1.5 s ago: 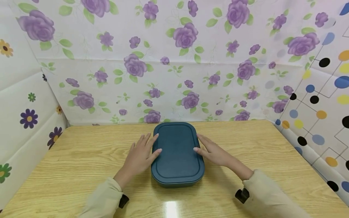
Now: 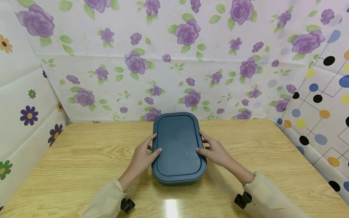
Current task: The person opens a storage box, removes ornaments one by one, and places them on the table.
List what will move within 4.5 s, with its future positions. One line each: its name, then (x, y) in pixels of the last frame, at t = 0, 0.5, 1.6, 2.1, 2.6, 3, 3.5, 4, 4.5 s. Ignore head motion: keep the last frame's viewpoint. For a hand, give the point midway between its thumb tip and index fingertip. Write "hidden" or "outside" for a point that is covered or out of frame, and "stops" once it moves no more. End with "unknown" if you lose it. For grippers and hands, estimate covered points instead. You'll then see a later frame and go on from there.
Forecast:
dark teal box lid: (178, 146) (172, 143) (116, 157) (109, 162) (110, 165) stops
left hand: (158, 140) (149, 138) (99, 146) (95, 151) (95, 154) (96, 154) (98, 151) (119, 148) (145, 142)
right hand: (195, 138) (189, 133) (139, 146) (130, 152) (129, 163) (132, 169) (127, 159) (143, 150) (157, 153)

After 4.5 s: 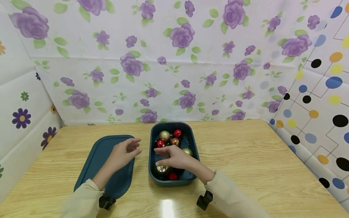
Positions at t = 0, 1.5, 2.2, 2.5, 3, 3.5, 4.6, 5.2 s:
large shiny gold ornament: (162, 167) (160, 163) (177, 146) (190, 137) (210, 132) (215, 135) (213, 136) (212, 138)
left hand: (141, 143) (153, 145) stops
right hand: (153, 154) (158, 161) (176, 144) (188, 135) (208, 128) (214, 131) (212, 132) (210, 133)

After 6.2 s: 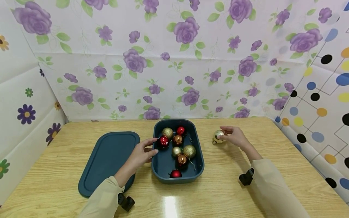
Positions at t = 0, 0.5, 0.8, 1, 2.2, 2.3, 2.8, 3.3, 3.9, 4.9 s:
shiny copper ornament: (182, 160) (182, 160) (182, 160) (182, 160) (183, 159) (183, 159) (182, 157) (191, 148) (208, 140) (236, 131)
right hand: (215, 131) (216, 127) (202, 135) (195, 141) (177, 158) (177, 158) (178, 156) (188, 146) (206, 137) (234, 127)

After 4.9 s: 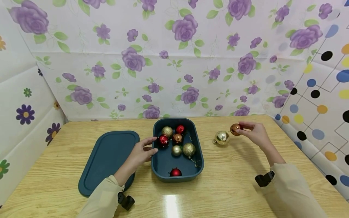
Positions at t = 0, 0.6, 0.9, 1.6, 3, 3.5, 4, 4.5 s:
shiny copper ornament: (236, 129) (234, 133) (232, 135) stops
right hand: (233, 125) (231, 129) (230, 131) (229, 131) (194, 138) (184, 147) stops

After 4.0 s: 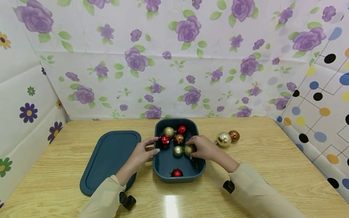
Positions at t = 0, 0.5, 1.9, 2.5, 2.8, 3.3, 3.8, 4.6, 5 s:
glittery gold ornament: (190, 150) (190, 150) (217, 148) (224, 155) (227, 154) (229, 152) (228, 152) (228, 153) (229, 155)
right hand: (186, 149) (186, 148) (215, 145) (221, 150) (224, 150) (226, 148) (226, 147) (227, 147) (212, 144)

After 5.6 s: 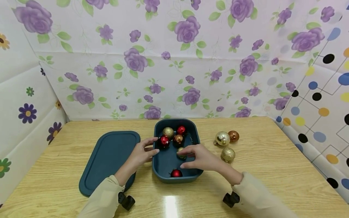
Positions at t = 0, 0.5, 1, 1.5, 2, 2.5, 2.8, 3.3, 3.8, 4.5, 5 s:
satin red ornament: (176, 174) (176, 174) (175, 173) (176, 172) (186, 154) (214, 140) (227, 140) (236, 143) (237, 146) (235, 149) (234, 148)
right hand: (177, 158) (171, 169) (171, 171) (172, 169) (183, 151) (211, 137) (223, 137) (232, 141) (232, 143) stops

